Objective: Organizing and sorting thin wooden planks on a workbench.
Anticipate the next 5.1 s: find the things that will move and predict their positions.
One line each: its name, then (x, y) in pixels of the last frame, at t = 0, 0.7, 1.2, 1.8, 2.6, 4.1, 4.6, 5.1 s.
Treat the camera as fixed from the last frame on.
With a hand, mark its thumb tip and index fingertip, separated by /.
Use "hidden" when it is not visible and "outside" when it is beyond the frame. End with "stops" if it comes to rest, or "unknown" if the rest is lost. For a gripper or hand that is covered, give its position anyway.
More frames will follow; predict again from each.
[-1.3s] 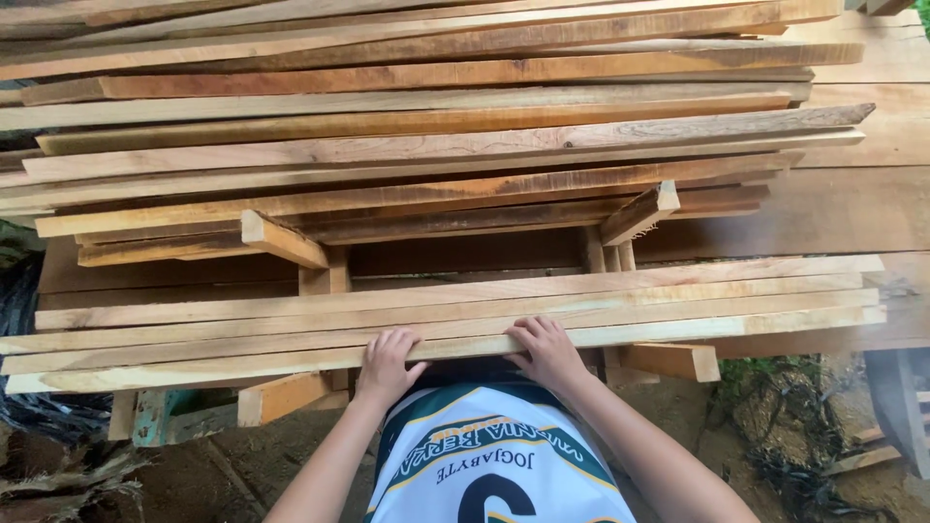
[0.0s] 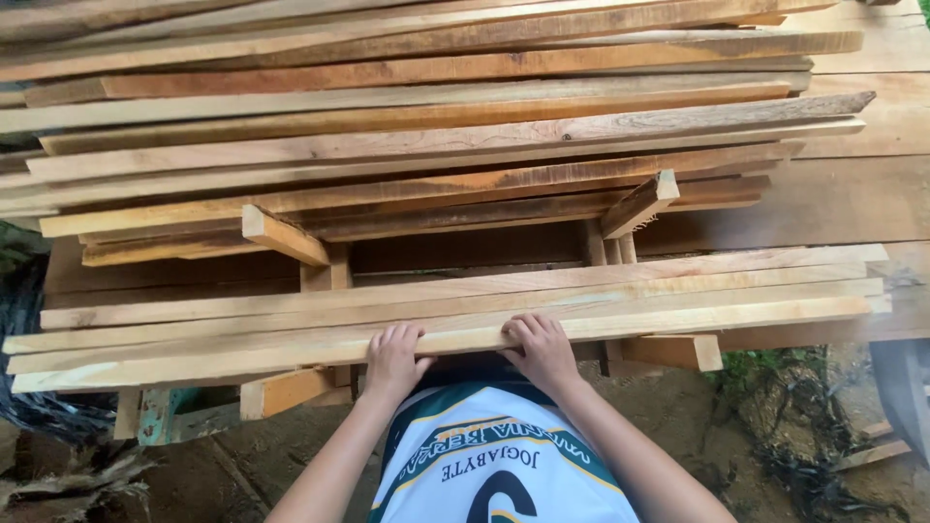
brown saw-marked wooden plank: (436, 42) (436, 42) (436, 42) (436, 42) (436, 42) (449, 63) (442, 81) (444, 85)
orange-red wooden plank: (480, 67) (480, 67) (480, 67) (480, 67) (480, 67) (477, 71) (463, 95) (494, 80)
left hand: (430, 361)/(422, 335) (469, 320)/(436, 282) (475, 340)/(434, 280) (474, 358)/(473, 332) (466, 359)/(468, 330) (396, 106)/(375, 66) (399, 133)/(375, 75) (398, 109)/(365, 97)
right hand: (503, 352)/(505, 329) (497, 355)/(504, 330) (487, 352)/(490, 325) (472, 303)/(488, 277) (439, 301)/(482, 292) (489, 106)/(506, 53) (502, 131)/(505, 76) (519, 124)/(526, 84)

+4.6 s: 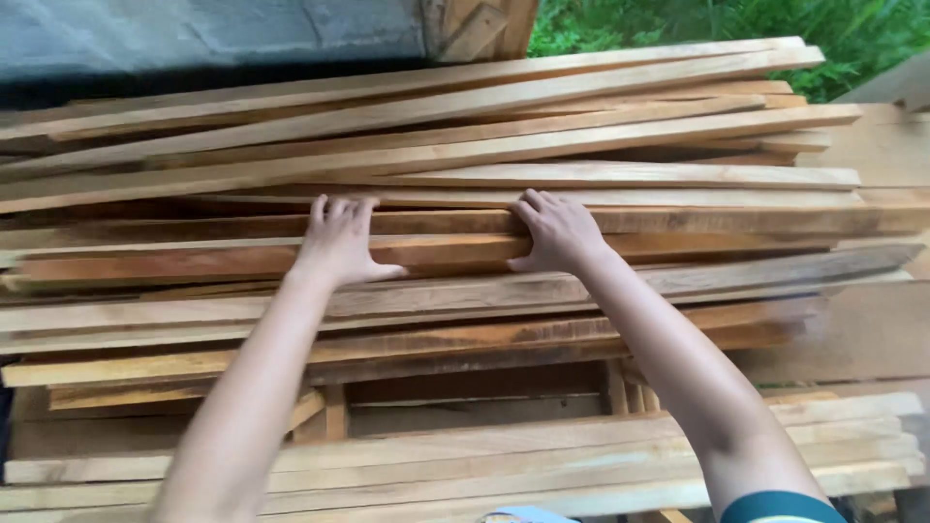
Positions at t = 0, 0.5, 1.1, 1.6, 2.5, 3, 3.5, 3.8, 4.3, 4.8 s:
brown saw-marked wooden plank: (448, 222) (453, 254) (480, 490) (475, 491) (471, 484) (471, 488) (469, 493) (470, 490) (466, 485) (466, 495)
orange-red wooden plank: (472, 254) (512, 281) stops
left hand: (400, 272)/(373, 207) (401, 276)/(363, 253) (433, 508)/(407, 488) (427, 496)/(409, 467) (453, 505)/(439, 457) (457, 518)/(431, 429) stops
right hand: (512, 267)/(515, 207) (533, 278)/(541, 238) (539, 494)/(558, 453) (516, 492)/(523, 462) (508, 480)/(518, 455) (510, 491)/(519, 462) (494, 491)/(501, 464) (493, 492)/(498, 460) (490, 491)/(498, 463) (486, 499)/(494, 470)

